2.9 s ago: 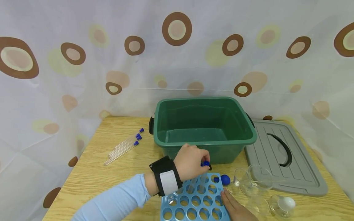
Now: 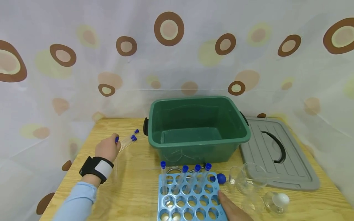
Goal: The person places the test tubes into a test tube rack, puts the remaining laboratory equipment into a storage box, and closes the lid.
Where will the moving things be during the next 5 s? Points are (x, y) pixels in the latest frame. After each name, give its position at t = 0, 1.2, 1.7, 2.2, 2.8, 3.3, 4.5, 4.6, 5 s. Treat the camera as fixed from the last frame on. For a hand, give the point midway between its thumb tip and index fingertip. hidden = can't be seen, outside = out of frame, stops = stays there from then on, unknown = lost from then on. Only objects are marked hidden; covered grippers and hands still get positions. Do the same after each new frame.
clear test tube with blue cap: (116, 160) (122, 136) (158, 130) (200, 138) (224, 156) (221, 169) (213, 178) stops
left hand: (124, 138) (124, 118) (163, 112) (208, 120) (235, 141) (232, 155) (221, 167) stops

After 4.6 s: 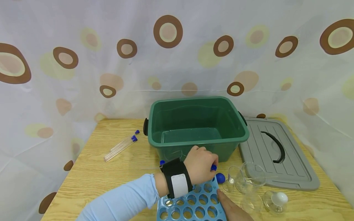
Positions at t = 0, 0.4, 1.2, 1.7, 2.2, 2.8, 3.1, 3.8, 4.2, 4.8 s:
clear test tube with blue cap: (120, 150) (120, 150) (120, 150) (120, 150) (123, 151) (124, 152) (126, 151) (118, 144) (124, 141) (140, 149)
left hand: (218, 166) (218, 167) (216, 163) (199, 149) (144, 131) (139, 145) (141, 145) (125, 130) (127, 125) (140, 128)

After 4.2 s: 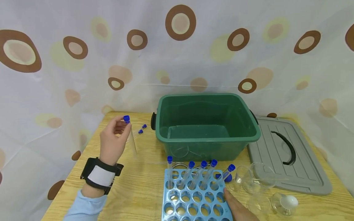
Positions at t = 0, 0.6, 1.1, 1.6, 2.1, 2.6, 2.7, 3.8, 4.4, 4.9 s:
clear test tube with blue cap: (131, 136) (147, 146) (163, 161) (171, 173) (173, 182) (173, 185) (173, 185) (174, 185) (178, 186) (178, 186)
left hand: (135, 120) (148, 126) (164, 141) (174, 156) (179, 169) (179, 172) (179, 172) (180, 173) (146, 130) (134, 139)

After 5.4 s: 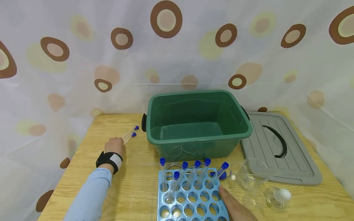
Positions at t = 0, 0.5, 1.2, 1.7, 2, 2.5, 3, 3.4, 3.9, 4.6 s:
clear test tube with blue cap: (121, 144) (121, 141) (108, 128) (120, 123) (132, 128) (158, 146) (178, 163) (183, 173) (186, 178) (186, 182)
left hand: (127, 143) (128, 141) (124, 124) (134, 116) (144, 120) (172, 136) (183, 151) (190, 156) (195, 161) (196, 167)

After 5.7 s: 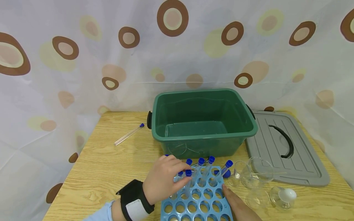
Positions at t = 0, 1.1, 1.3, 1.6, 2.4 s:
left hand: (195, 172) (195, 176) (195, 176) (194, 172) (142, 120)

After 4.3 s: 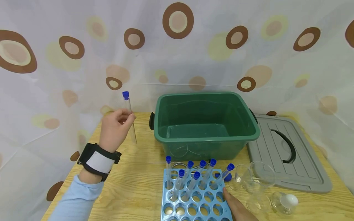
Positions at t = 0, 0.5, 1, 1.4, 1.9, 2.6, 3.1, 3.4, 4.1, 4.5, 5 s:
clear test tube with blue cap: (131, 118) (146, 118) (173, 132) (197, 149) (204, 173) (206, 185) (210, 182) (214, 178) (207, 182) (203, 186) (202, 189)
left hand: (140, 115) (154, 114) (181, 126) (203, 140) (209, 164) (213, 171) (215, 167) (218, 166) (217, 166) (215, 172) (213, 177)

